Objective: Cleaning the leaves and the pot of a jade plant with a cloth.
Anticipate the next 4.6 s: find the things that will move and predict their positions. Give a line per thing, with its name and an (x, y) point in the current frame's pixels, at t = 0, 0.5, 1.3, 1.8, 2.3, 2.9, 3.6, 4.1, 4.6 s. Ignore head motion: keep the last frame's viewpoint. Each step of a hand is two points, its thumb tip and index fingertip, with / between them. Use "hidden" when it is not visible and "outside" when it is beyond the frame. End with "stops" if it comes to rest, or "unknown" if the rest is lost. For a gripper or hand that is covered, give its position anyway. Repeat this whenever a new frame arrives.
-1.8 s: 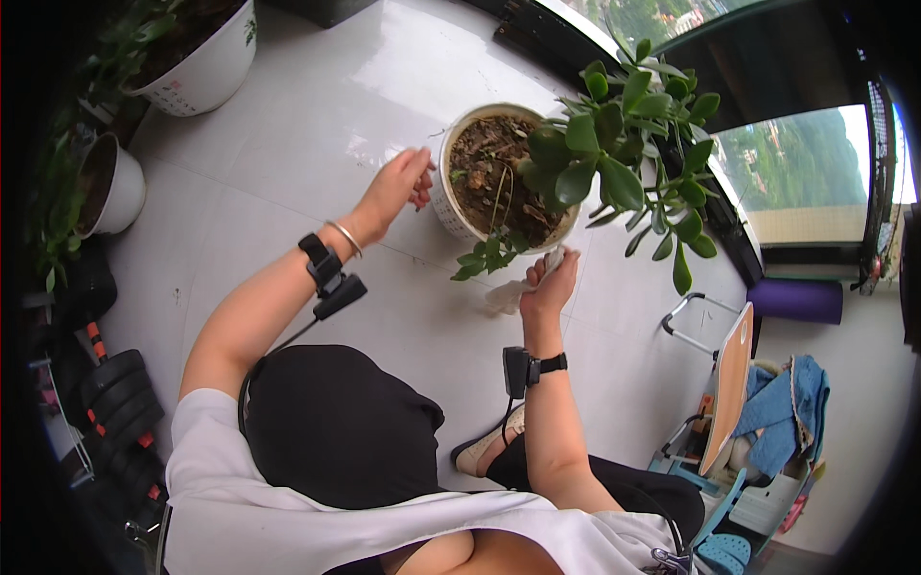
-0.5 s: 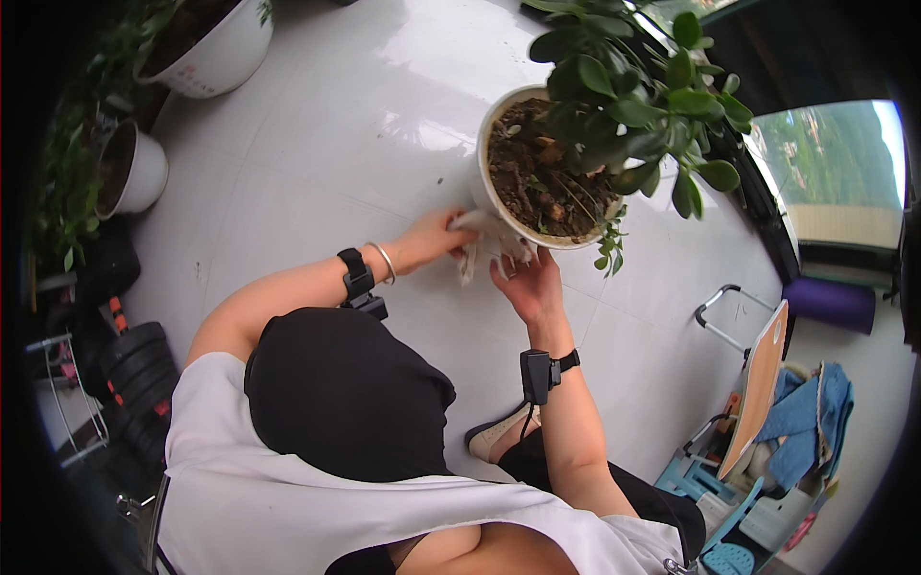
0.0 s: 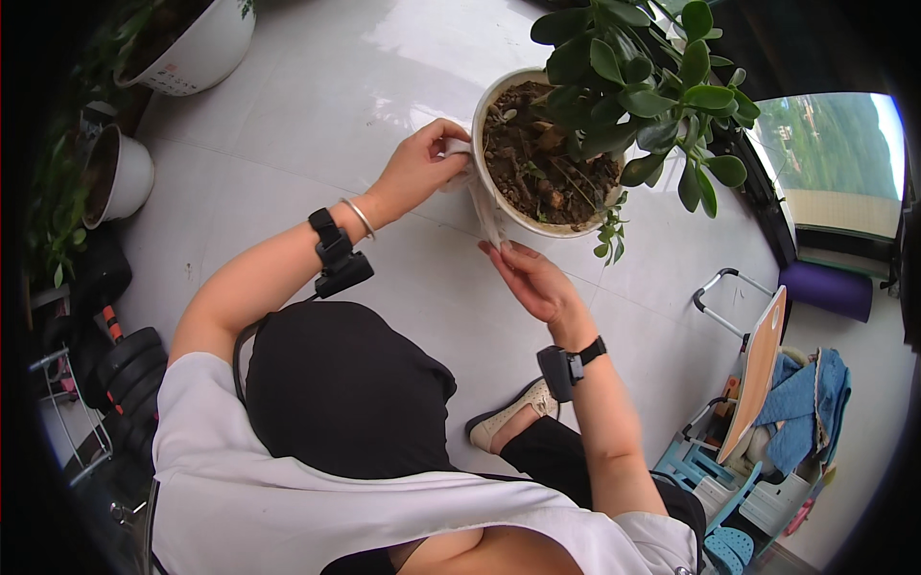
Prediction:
soiled off-white cloth: (482, 201) (460, 188) (466, 157) (466, 158) (489, 267) (535, 210) (667, 286) (717, 254) (767, 193)
left hand: (463, 155)/(466, 143) (452, 169)/(452, 163) (459, 131)/(462, 127) (465, 125)/(466, 125) (445, 251)/(448, 246) (551, 160)/(561, 147) (657, 269)/(639, 263) (677, 249)/(665, 247) (787, 223)/(773, 232)
right hand: (511, 244)/(496, 236) (518, 221)/(511, 215) (493, 214)/(490, 202) (509, 224)/(503, 209) (549, 263)/(540, 266) (573, 252)/(544, 231) (710, 296)/(682, 296) (745, 216)/(728, 219) (801, 151)/(787, 153)

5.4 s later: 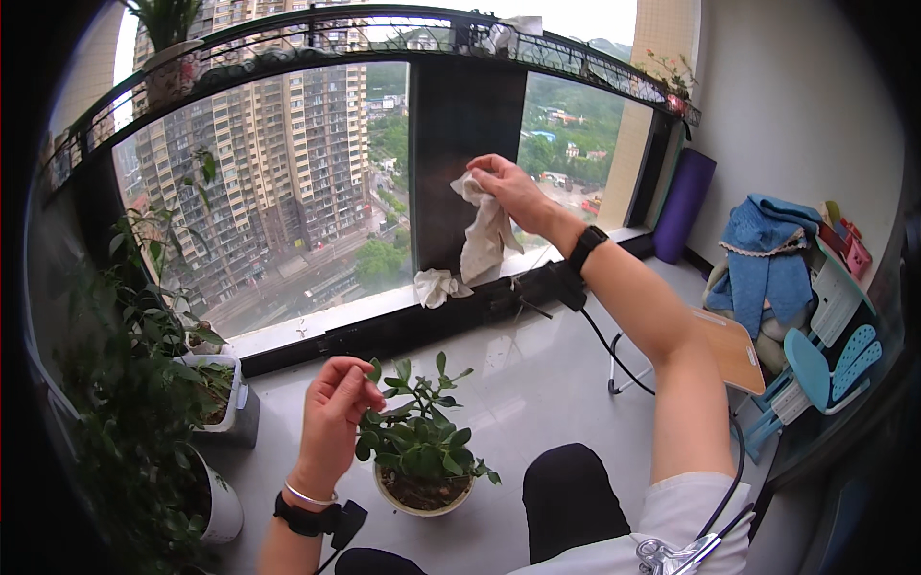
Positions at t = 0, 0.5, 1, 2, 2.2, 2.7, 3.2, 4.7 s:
soiled off-white cloth: (485, 230) (483, 180) (516, 52) (509, 326) (474, 344) (387, 320) (386, 335) (386, 335)
clean white textured cloth: (499, 39) (499, 39) (496, 34) (426, 284) (384, 278) (322, 343) (358, 330) (440, 423)
left hand: (355, 369)/(366, 370) (404, 264)/(408, 267) (427, 208)/(428, 212) (438, 268)/(433, 262) (399, 285)/(402, 283) (349, 354)/(345, 357) (360, 342)/(360, 346) (431, 368)/(406, 334)
right hand: (470, 172)/(465, 171) (477, 145)/(472, 147) (512, 28)/(517, 25) (510, 285)/(499, 285) (469, 323)/(464, 326) (405, 303)/(396, 304) (371, 318)/(358, 341) (460, 399)/(427, 389)

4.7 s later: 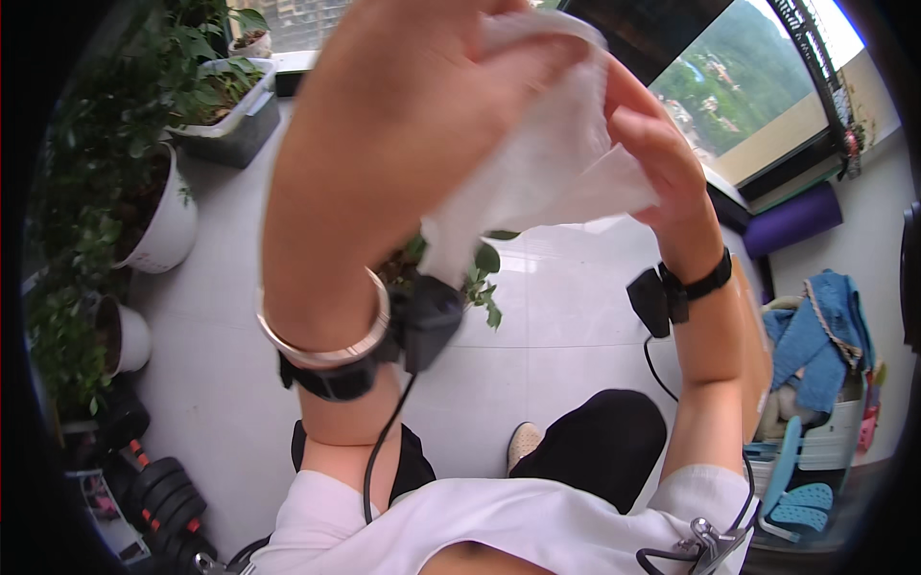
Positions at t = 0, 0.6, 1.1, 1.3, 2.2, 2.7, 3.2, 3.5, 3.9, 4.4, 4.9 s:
clean white textured cloth: (540, 151) (605, 291) (504, 304) (493, 278) (491, 304) (484, 290) (492, 292) (493, 296) (499, 265) (499, 281) (444, 291)
left hand: (596, 41)/outside (610, 329)/(585, 311) (464, 282)/(492, 271) (437, 289)/(458, 266) (468, 280)/(468, 263) (460, 253)/(462, 241) (473, 271)/(473, 258) (472, 280)/(471, 270) (425, 249)/(414, 236) (434, 246)/(437, 245) (446, 241)/(444, 242)
right hand: (614, 124)/(551, 84) (635, 251)/(615, 260) (522, 247)/(498, 264) (531, 227)/(501, 235) (498, 291)/(490, 274) (496, 302)/(483, 289) (508, 277)/(490, 270) (505, 275)/(489, 269) (516, 240)/(497, 235) (479, 252)/(467, 249) (463, 264)/(443, 249)

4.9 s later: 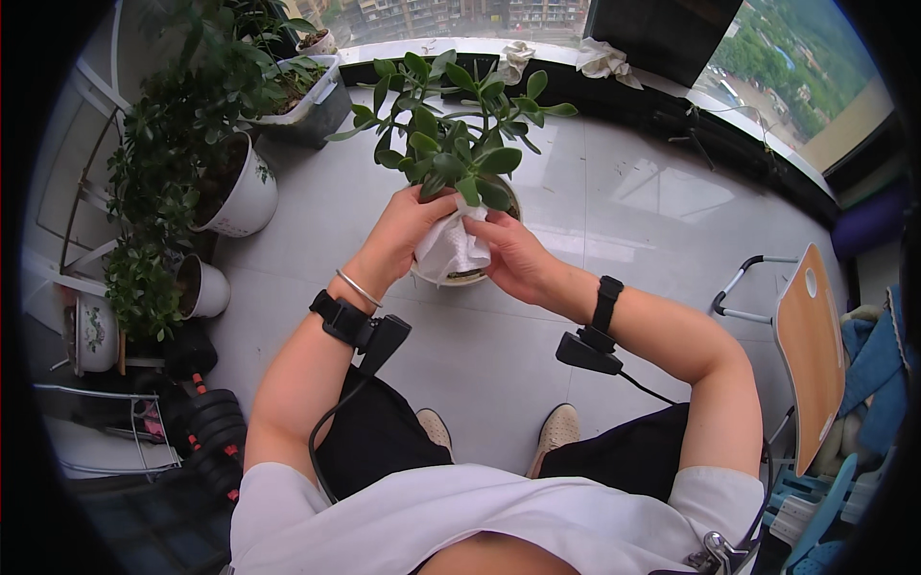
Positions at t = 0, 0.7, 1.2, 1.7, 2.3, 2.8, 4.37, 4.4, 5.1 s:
clean white textured cloth: (455, 241) (513, 238) (493, 232) (491, 195) (569, 181) (504, 190) (528, 198) (526, 197) (542, 199)
left hand: (458, 195)/(462, 198) (458, 186)/(466, 182) (466, 200)/(469, 190) (462, 196)/(464, 193) (458, 203)/(465, 199) (454, 196)/(461, 189) (482, 203)/(488, 190) (480, 204)/(487, 190) (461, 194)/(472, 186)
right hand: (471, 215)/(458, 204) (529, 217)/(511, 217) (469, 199)/(464, 178) (470, 198)/(472, 192) (569, 147)/(553, 154) (498, 199)/(492, 179) (502, 191)/(496, 183) (501, 191)/(495, 183) (512, 194)/(509, 180)

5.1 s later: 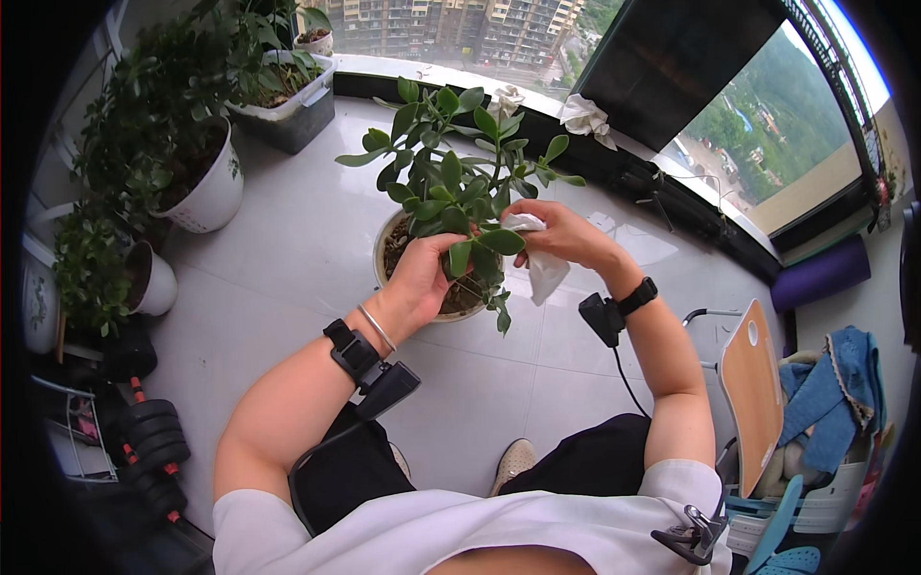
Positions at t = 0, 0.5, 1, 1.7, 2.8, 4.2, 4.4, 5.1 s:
clean white textured cloth: (537, 252) (505, 222) (503, 220) (499, 234) (501, 203) (561, 178) (594, 168) (435, 188)
left hand: (463, 236)/(474, 230) (456, 244)/(466, 232) (455, 243)/(463, 234) (447, 243)/(460, 233) (461, 251)/(471, 240) (434, 254)/(441, 237) (361, 212)/(356, 193) (316, 165)/(385, 139)
right hand: (511, 243)/(506, 229) (500, 221)/(482, 202) (485, 224)/(479, 213) (495, 227)/(485, 213) (490, 194)/(483, 183) (546, 155)/(537, 153) (617, 114)/(575, 107) (551, 149)/(514, 105)

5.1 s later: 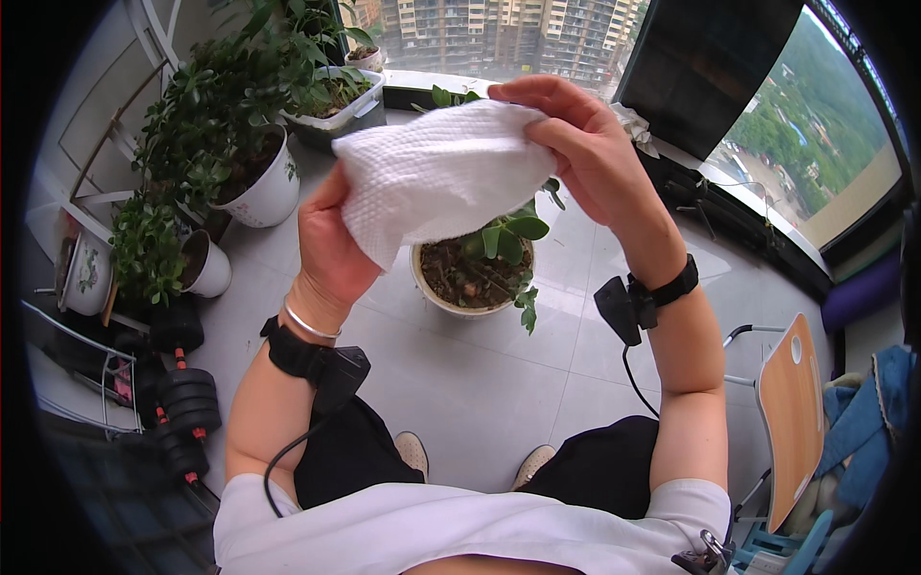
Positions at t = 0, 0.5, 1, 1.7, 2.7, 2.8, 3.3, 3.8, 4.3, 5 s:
clean white textured cloth: (439, 172) (348, 224) (433, 271) (476, 242) (462, 257) (462, 257) (443, 248) (452, 237) (390, 206) (418, 193)
left hand: (343, 155)/(401, 135) (394, 231)/(393, 179) (452, 241)/(475, 231) (486, 210)/(494, 207) (477, 222)/(486, 214) (476, 223)/(484, 215) (446, 222)/(460, 214) (456, 206)/(470, 205) (386, 187)/(395, 171) (411, 178)/(424, 156)
right hand: (539, 132)/(502, 97) (464, 145)/(458, 133) (492, 222)/(492, 212) (512, 246)/(517, 242) (492, 222)/(491, 217) (491, 223)/(490, 218) (493, 227)/(490, 212) (497, 239)/(487, 220) (494, 223)/(489, 214) (490, 230)/(489, 216)

